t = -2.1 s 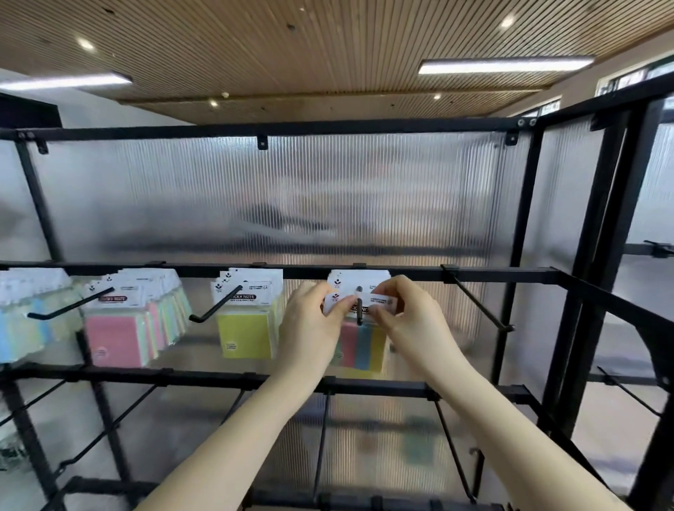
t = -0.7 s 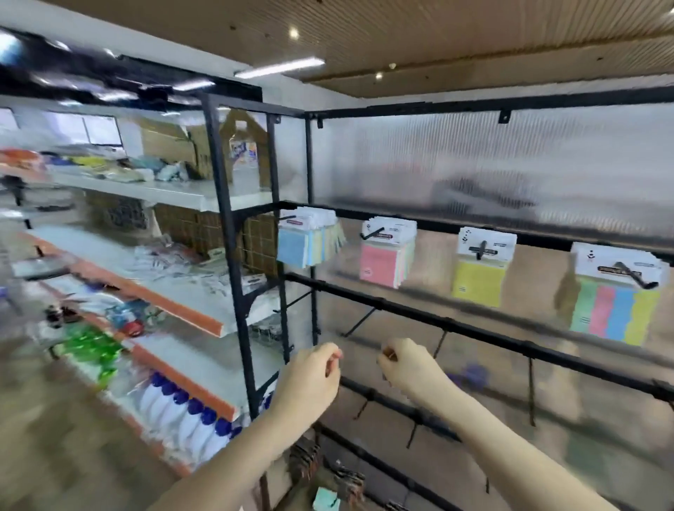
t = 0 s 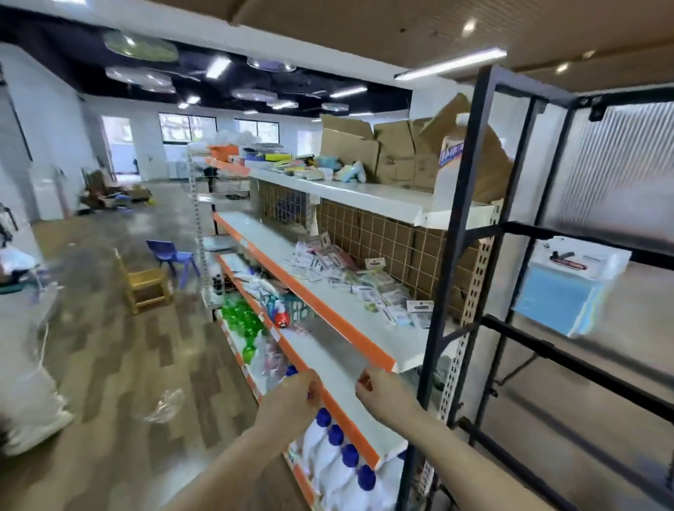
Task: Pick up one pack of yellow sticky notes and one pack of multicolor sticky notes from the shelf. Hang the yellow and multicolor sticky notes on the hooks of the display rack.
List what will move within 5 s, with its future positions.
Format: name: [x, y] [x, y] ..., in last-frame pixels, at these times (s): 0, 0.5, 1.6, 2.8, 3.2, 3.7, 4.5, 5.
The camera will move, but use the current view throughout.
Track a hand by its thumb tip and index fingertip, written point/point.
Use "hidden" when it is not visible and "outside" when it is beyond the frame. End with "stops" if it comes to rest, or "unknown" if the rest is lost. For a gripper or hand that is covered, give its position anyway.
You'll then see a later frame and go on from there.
yellow sticky note pack: hidden hidden hidden [317, 255] [322, 267] [328, 269] [354, 290] [398, 342]
multicolor sticky note pack: hidden hidden hidden [344, 265] [341, 269] [349, 283] [366, 312] [425, 393]
left hand: [308, 388]/[318, 384] [312, 320]/[318, 316] [319, 281]/[315, 272] [314, 251]/[325, 243] [318, 270]/[328, 257] [336, 261]/[329, 261] [370, 273]/[368, 277] [423, 317]/[427, 323]
right hand: [359, 382]/[367, 393] [340, 315]/[341, 323] [330, 277]/[336, 268] [352, 268]/[351, 258] [350, 263]/[346, 264] [357, 269]/[366, 271] [381, 291]/[386, 297] [454, 366]/[461, 367]

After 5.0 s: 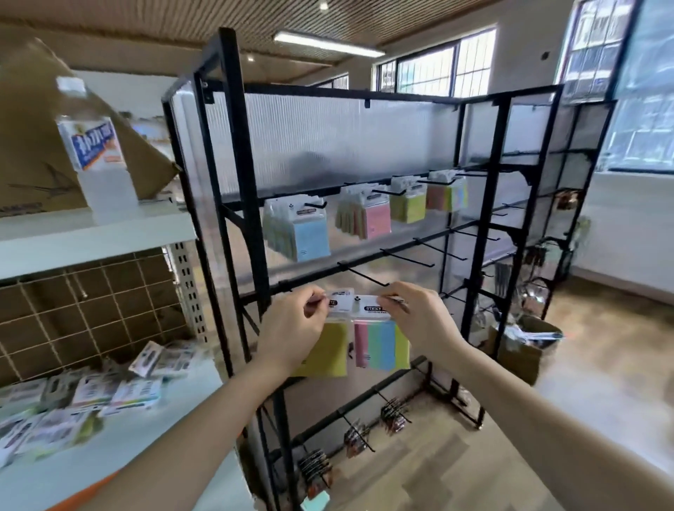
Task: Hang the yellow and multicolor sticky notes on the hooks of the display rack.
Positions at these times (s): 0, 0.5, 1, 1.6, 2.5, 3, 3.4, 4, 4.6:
yellow sticky note pack: [326, 339] [399, 257] [440, 230] [461, 213] [447, 210] [433, 208] [411, 206] stops
multicolor sticky note pack: [380, 336] [439, 251] [487, 224] [526, 190] [493, 186] [486, 189] [462, 194] [498, 192] [533, 173]
left hand: [327, 299]/[330, 301] [401, 226]/[403, 232] [446, 200]/[448, 200] [465, 179]/[462, 180] [454, 178]/[453, 180] [433, 183]/[435, 184] [413, 179]/[413, 180] [453, 195]/[454, 203] [494, 168]/[490, 172]
right hand: [379, 300]/[376, 299] [434, 243]/[436, 246] [465, 218]/[462, 220] [473, 181]/[476, 187] [448, 180]/[454, 187] [440, 181]/[444, 189] [422, 178]/[422, 182] [459, 185]/[457, 189] [492, 169]/[493, 169]

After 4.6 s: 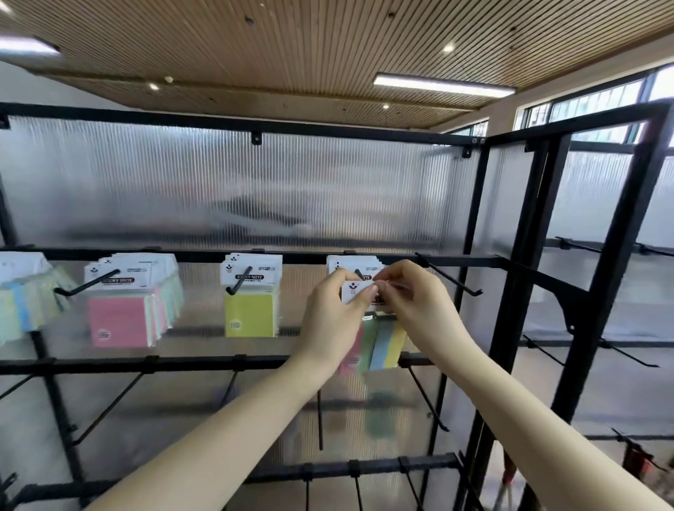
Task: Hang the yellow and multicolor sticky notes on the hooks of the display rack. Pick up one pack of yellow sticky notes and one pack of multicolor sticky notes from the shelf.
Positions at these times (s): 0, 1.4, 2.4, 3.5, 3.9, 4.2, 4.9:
multicolor sticky note pack: [374, 332] [358, 303] [331, 311] stops
left hand: [373, 280]/[364, 288] [347, 275]/[329, 277] outside/[7, 462] outside outside outside outside
right hand: [379, 281]/[376, 281] [364, 289]/[372, 266] [111, 437]/[122, 456] outside outside outside outside

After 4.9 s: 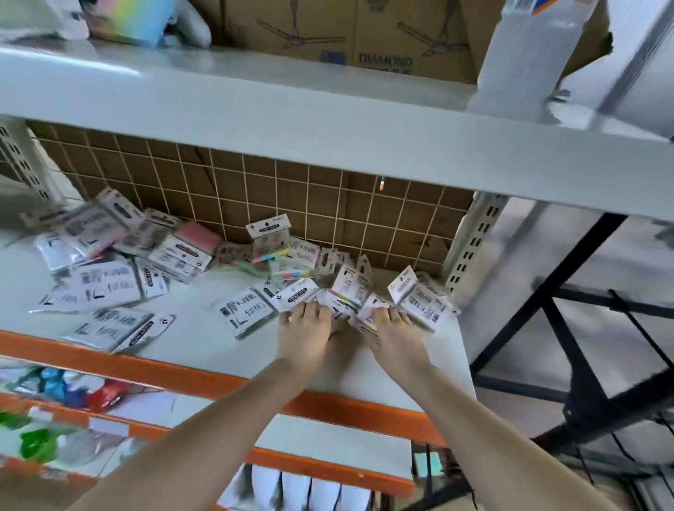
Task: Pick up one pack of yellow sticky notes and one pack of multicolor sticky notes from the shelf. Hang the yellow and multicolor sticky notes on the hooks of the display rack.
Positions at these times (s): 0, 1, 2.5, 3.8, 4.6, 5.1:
yellow sticky note pack: [329, 309] [312, 327] [567, 437] outside outside outside
multicolor sticky note pack: [373, 316] [377, 331] [664, 457] outside outside outside
left hand: [329, 332]/[319, 308] [301, 318]/[301, 316] [576, 384]/[540, 409] outside outside outside
right hand: [370, 335]/[377, 310] [389, 332]/[383, 324] outside outside outside outside

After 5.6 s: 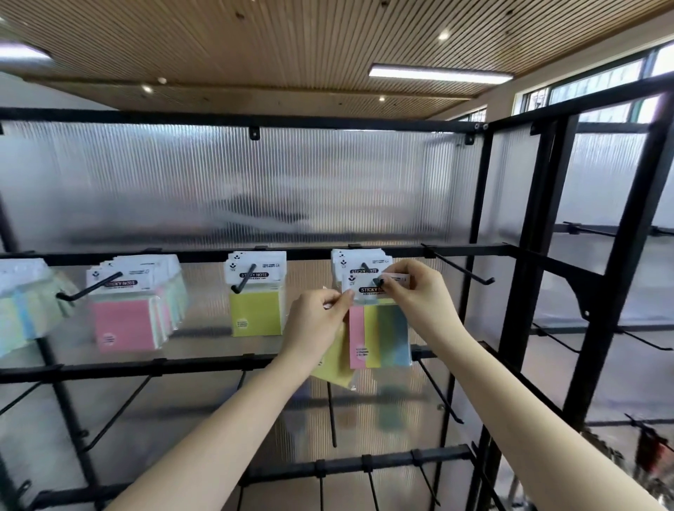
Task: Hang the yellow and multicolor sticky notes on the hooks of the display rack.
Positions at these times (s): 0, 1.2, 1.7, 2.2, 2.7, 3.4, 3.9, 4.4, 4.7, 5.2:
yellow sticky note pack: [335, 350] [255, 344] [250, 337] [246, 336] [256, 313] [262, 299] [266, 302] [266, 302] [266, 302] hidden
multicolor sticky note pack: [379, 323] [370, 299] [370, 299] [370, 299] [370, 299] [370, 299] [370, 299] hidden hidden hidden
left hand: [352, 287]/[351, 310] [238, 302]/[224, 282] [237, 288]/[239, 284] [230, 288]/[224, 303] [241, 282]/[230, 287] [239, 277]/[223, 274] [206, 364]/[209, 365] outside outside outside
right hand: [379, 275]/[381, 278] [263, 295]/[268, 290] [250, 284]/[265, 295] [247, 282]/[256, 297] [260, 282]/[268, 277] [267, 281]/[286, 276] [276, 357]/[279, 370] [47, 437]/[52, 449] outside outside

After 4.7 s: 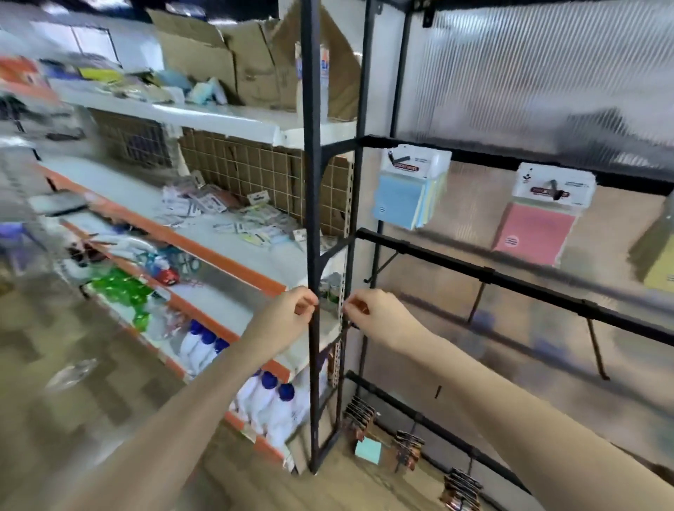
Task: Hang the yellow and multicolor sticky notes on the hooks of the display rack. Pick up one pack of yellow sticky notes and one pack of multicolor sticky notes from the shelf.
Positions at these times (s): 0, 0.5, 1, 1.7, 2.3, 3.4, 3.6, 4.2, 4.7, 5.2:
yellow sticky note pack: hidden hidden [266, 244] [266, 244] [264, 251] [250, 258] [249, 261] [252, 228] [264, 257] [301, 333]
multicolor sticky note pack: hidden hidden [276, 238] [276, 238] [271, 237] [268, 242] [263, 250] [267, 232] [275, 261] [318, 341]
left hand: [312, 307]/[320, 304] [173, 277]/[183, 273] [168, 248]/[176, 250] [244, 241]/[252, 238] [253, 247]/[261, 235] [238, 249]/[253, 236] [241, 247]/[252, 239] [247, 210]/[249, 205] [263, 233]/[261, 228] [312, 305]/[323, 292]
right hand: [347, 305]/[350, 313] [218, 269]/[224, 274] [217, 244]/[220, 248] [264, 241]/[283, 234] [258, 238]/[276, 233] [273, 240]/[266, 244] [273, 240]/[266, 246] [277, 222]/[270, 222] [286, 246]/[276, 260] [351, 317]/[318, 338]

